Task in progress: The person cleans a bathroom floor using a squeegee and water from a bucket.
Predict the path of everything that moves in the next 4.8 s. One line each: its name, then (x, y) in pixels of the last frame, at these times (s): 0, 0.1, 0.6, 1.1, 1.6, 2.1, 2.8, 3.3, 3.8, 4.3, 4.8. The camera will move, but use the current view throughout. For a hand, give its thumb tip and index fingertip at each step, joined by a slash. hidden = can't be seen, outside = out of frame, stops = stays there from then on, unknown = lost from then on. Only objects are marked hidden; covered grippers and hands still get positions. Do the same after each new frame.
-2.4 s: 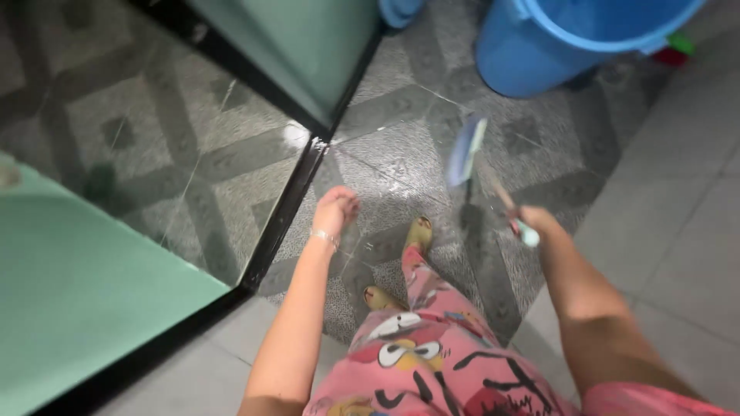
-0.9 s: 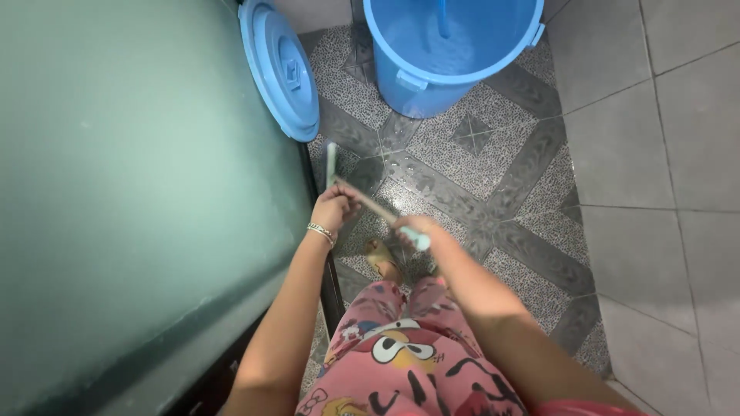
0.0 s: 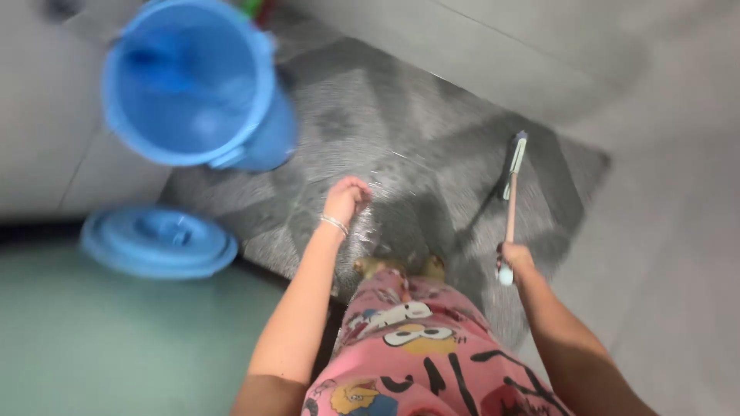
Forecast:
floor squeegee brush with pale pink handle and mint ends: (512, 206) (551, 236) (490, 252) (563, 229) (509, 180) (555, 168) (514, 127) (713, 174) (609, 130) (524, 81) (387, 51)
left hand: (360, 196)/(365, 188) (397, 194)/(404, 187) (454, 216)/(463, 212) (482, 214)/(491, 210) (481, 143)/(489, 140) (506, 106)/(517, 103) (541, 104)/(548, 99) (643, 92)/(653, 90) (581, 74)/(588, 68) (483, 75)/(489, 66) (381, 82)/(383, 73)
right hand: (499, 248)/(498, 254) (527, 270)/(525, 276) (475, 261)/(469, 267) (568, 277)/(565, 279) (489, 204)/(490, 210) (565, 205)/(562, 218) (519, 151)/(516, 160) (712, 195)/(704, 206) (614, 164)/(610, 168) (555, 106)/(560, 115) (399, 63)/(408, 67)

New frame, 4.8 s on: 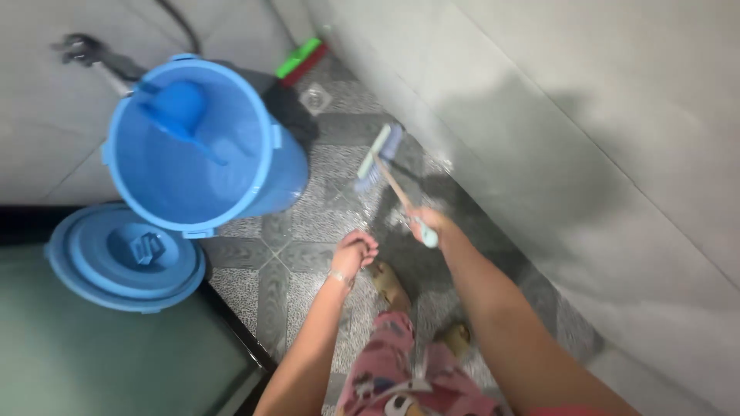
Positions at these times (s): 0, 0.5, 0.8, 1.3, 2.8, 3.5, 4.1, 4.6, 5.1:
floor squeegee brush with pale pink handle and mint ends: (398, 191) (406, 191) (329, 134) (342, 211) (222, 301) (342, 259) (347, 164) (368, 150) (300, 98)
left hand: (365, 249)/(370, 241) (330, 231)/(332, 222) (315, 239)/(315, 230) (316, 229)/(313, 220) (288, 380)/(281, 371) (276, 293)/(271, 286) (318, 255)/(315, 246) (313, 208)/(311, 200) (323, 214)/(319, 206)
right hand: (406, 209)/(411, 217) (422, 223)/(424, 227) (349, 152)/(361, 159) (383, 217)/(389, 216) (247, 297)/(251, 296) (379, 275)/(384, 262) (373, 183)/(375, 174) (388, 138)/(393, 139) (330, 108)/(332, 108)

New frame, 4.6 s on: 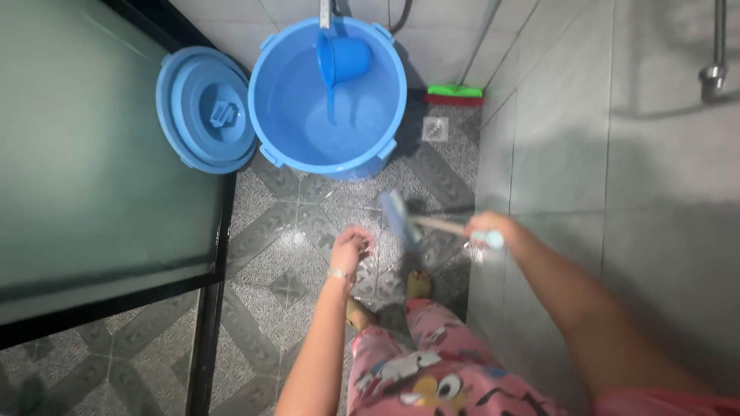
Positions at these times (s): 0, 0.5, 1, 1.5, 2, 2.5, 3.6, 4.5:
floor squeegee brush with pale pink handle and mint ends: (437, 224) (430, 146) (446, 160) (379, 231) (228, 161) (246, 126) (260, 189) (371, 210)
left hand: (362, 242)/(366, 237) (364, 249)/(367, 241) (375, 240)/(379, 233) (327, 211)/(330, 201) (187, 218)/(188, 210) (178, 243)/(180, 234) (192, 219)/(195, 210) (296, 220)/(297, 210)
right hand: (460, 233)/(462, 237) (444, 174)/(444, 175) (473, 197)/(476, 203) (408, 245)/(410, 247) (241, 179)/(240, 187) (254, 160)/(257, 170) (282, 225)/(287, 205) (419, 227)/(420, 222)

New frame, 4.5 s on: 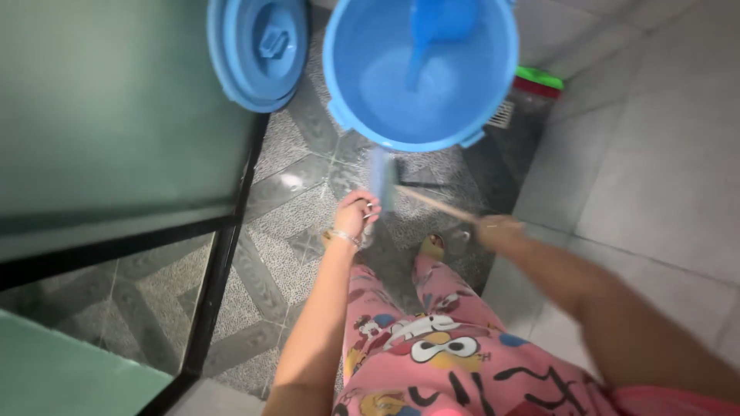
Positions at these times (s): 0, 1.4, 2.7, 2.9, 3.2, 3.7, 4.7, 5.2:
floor squeegee brush with pale pink handle and mint ends: (434, 203) (424, 250) (371, 303) (304, 364) (277, 415) (448, 256) (504, 206) (392, 368)
left hand: (367, 207)/(371, 198) (362, 256)/(365, 247) (285, 311)/(286, 304) (268, 340)/(267, 332) (231, 401)/(227, 393) (283, 331)/(283, 324) (406, 279)/(407, 269) (373, 335)/(376, 331)
right hand: (486, 236)/(485, 228) (476, 255)/(470, 247) (436, 338)/(439, 328) (344, 375)/(352, 380) (307, 415)/(312, 414) (462, 288)/(465, 295) (501, 252)/(502, 250) (431, 384)/(431, 383)

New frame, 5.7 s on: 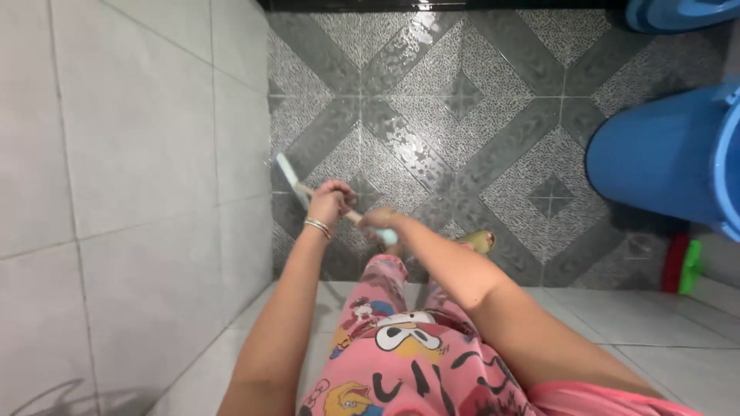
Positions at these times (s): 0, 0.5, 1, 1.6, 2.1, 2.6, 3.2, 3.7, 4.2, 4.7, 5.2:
floor squeegee brush with pale pink handle and mint ends: (342, 211) (498, 239) (293, 204) (554, 253) (482, 246) (649, 298) (650, 268) (567, 98) outside outside outside
left hand: (346, 200)/(352, 190) (403, 188)/(413, 180) (336, 203)/(340, 193) (420, 184)/(430, 178) (519, 202)/(530, 202) (612, 216)/(624, 215) (668, 216)/(676, 220) (560, 139)/(594, 114) outside outside outside
right hand: (362, 225)/(367, 229) (506, 280)/(509, 290) (329, 211)/(331, 226) (527, 284)/(526, 293) (486, 288)/(479, 288) (651, 334)/(646, 338) (627, 291)/(621, 295) (590, 119)/(582, 125) outside outside outside

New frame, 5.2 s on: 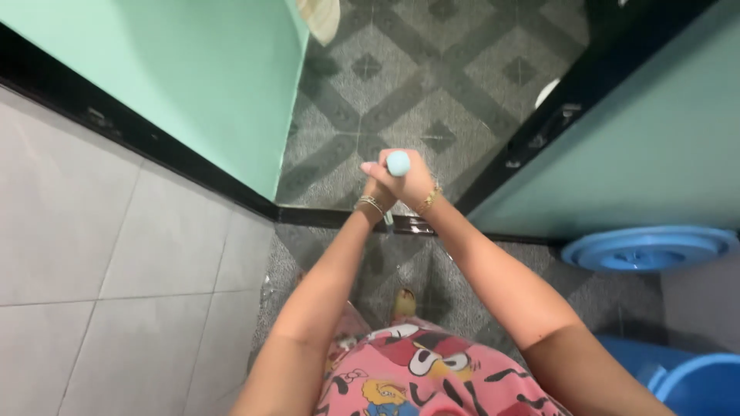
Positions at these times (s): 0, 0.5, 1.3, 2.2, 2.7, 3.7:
floor squeegee brush with pale pink handle and mint ends: (394, 180) (372, 140) (366, 72) outside outside outside
left hand: (404, 174)/(408, 167) (391, 143)/(391, 137) (390, 84)/(387, 69) outside outside outside
right hand: (366, 163)/(383, 171) (334, 99)/(354, 114) (322, 16)/(342, 38) outside outside outside

